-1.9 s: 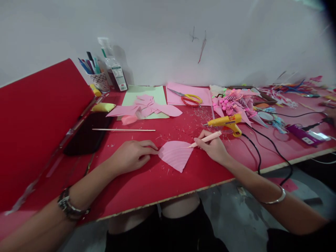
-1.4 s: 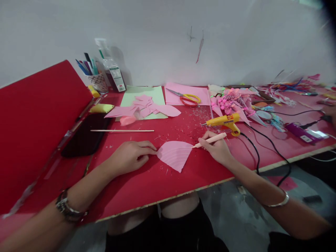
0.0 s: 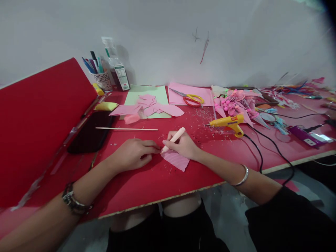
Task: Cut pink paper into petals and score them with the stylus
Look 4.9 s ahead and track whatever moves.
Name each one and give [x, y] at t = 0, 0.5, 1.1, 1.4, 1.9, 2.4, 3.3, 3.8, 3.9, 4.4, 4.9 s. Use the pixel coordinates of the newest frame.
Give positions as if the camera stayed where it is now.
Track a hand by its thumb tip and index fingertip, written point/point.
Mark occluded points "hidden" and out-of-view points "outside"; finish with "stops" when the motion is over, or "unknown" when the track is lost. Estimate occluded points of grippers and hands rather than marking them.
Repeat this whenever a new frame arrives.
pale pink stylus pen: [174, 139] [183, 136] [198, 135] [205, 136] [212, 137] [217, 135] [175, 137] [174, 138] [174, 138] [177, 136] [189, 133]
right hand: [164, 142]/[170, 146] [173, 138]/[180, 142] [189, 135]/[194, 140] [195, 135]/[199, 140] [201, 137]/[206, 143] [208, 132]/[210, 138] [166, 138]/[171, 143] [165, 140]/[170, 144] [165, 140]/[170, 143] [169, 137]/[175, 141] [180, 134]/[185, 138]

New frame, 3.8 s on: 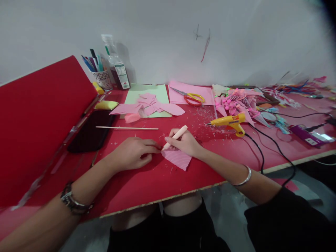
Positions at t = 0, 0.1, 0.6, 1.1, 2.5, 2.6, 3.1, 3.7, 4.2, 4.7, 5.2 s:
pale pink stylus pen: [175, 137] [175, 137] [178, 135] [190, 133] [212, 134] [207, 134] [180, 133] [182, 133] [190, 131] [195, 131] [193, 136]
right hand: [165, 139]/[171, 143] [165, 139]/[171, 143] [170, 136]/[175, 140] [181, 133]/[186, 137] [203, 130]/[205, 137] [196, 131]/[199, 137] [172, 132]/[176, 137] [174, 132]/[179, 138] [181, 131]/[186, 136] [186, 131]/[190, 136] [183, 136]/[185, 140]

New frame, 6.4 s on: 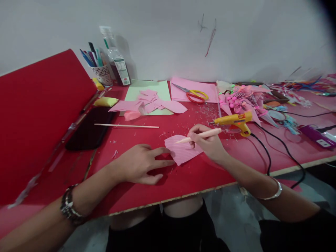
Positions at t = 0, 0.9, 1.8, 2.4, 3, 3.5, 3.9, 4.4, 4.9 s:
pale pink stylus pen: [200, 136] [194, 151] [192, 149] [191, 142] [183, 131] [183, 128] [187, 145] [187, 144] [186, 137]
left hand: [162, 174]/[176, 164] [166, 191]/[176, 168] [165, 184]/[175, 166] [163, 175]/[171, 159] [162, 174]/[171, 159] stops
right hand: [189, 135]/[190, 138] [185, 151]/[193, 156] [183, 150]/[190, 156] [181, 144]/[188, 148] [175, 131]/[180, 136] [175, 127]/[179, 132] [180, 147]/[187, 150] [179, 147]/[185, 151] [176, 138]/[182, 143]

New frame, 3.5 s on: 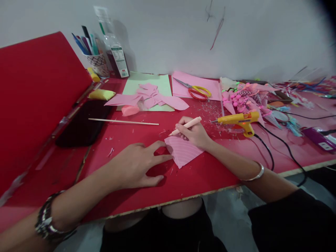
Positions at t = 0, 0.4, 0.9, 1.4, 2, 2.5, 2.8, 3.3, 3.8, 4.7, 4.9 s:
pale pink stylus pen: [185, 127] [190, 144] [189, 144] [188, 136] [184, 131] [190, 146] [190, 146] [191, 143] [190, 136] [193, 123] [199, 138]
left hand: [161, 176]/[172, 159] [161, 174]/[172, 159] [161, 174]/[172, 159] [161, 173]/[172, 159] [161, 173]/[172, 159] [162, 173]/[169, 162] [163, 175]/[172, 162] [163, 175]/[173, 163] [163, 176]/[175, 163] [164, 177]/[177, 161] [166, 183]/[177, 166]
right hand: [176, 125]/[180, 130] [181, 146]/[189, 150] [181, 147]/[187, 151] [178, 136]/[184, 142] [174, 131]/[177, 135] [181, 149]/[188, 152] [181, 151]/[188, 155] [182, 147]/[189, 151] [181, 137]/[188, 142] [185, 121]/[187, 127] [188, 137]/[192, 142]

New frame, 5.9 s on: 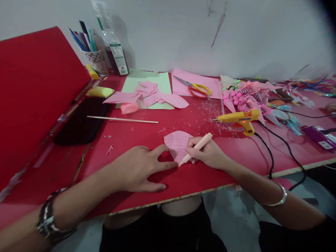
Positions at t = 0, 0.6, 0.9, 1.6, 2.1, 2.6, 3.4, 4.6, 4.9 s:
pale pink stylus pen: [196, 149] [196, 144] [195, 139] [191, 127] [189, 122] [194, 121] [197, 150] [196, 122] [202, 147]
right hand: [186, 150]/[191, 157] [186, 145]/[190, 152] [186, 141]/[190, 146] [180, 127]/[186, 134] [179, 122]/[186, 130] [184, 118]/[187, 127] [183, 154]/[192, 158] [184, 121]/[193, 128] [187, 149]/[196, 154]

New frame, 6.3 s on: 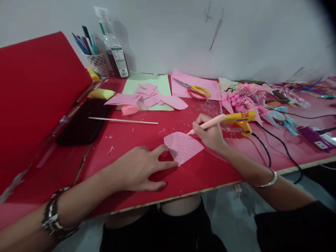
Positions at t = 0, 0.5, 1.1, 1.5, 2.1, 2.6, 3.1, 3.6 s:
pale pink stylus pen: [207, 125] [198, 145] [198, 125] [204, 125] [201, 151] [204, 143] [203, 127] [203, 147]
right hand: [193, 125]/[201, 132] [185, 149]/[194, 153] [187, 127]/[193, 131] [191, 125]/[198, 132] [186, 154]/[194, 159] [191, 145]/[198, 150] [193, 128]/[199, 133] [190, 148]/[196, 154]

